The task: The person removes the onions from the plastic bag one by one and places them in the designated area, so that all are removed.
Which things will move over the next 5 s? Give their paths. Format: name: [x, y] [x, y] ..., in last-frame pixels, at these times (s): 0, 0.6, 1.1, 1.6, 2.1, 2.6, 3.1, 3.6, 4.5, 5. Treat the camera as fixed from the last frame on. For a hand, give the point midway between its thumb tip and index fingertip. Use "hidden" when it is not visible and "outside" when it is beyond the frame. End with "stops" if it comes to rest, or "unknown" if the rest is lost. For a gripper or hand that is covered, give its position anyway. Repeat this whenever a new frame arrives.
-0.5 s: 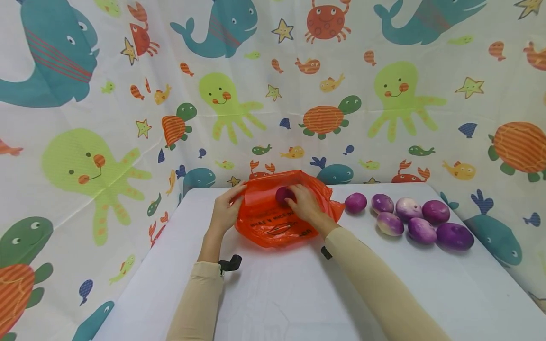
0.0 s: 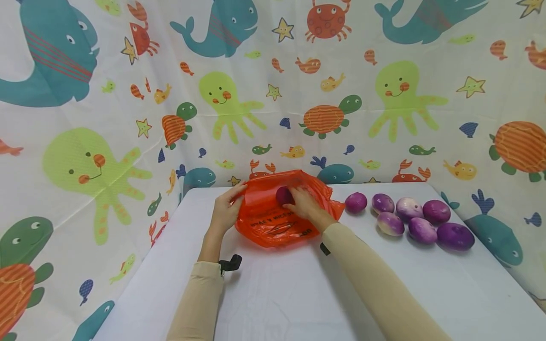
purple onion: [285, 196] [281, 200] [281, 207] [281, 207] [281, 202] [288, 203] [297, 207] [321, 190] [359, 210] [358, 221]
right hand: [279, 195] [273, 201] [271, 207] [270, 208] [270, 203] [277, 204] [287, 208] [312, 191] [349, 211] [349, 221]

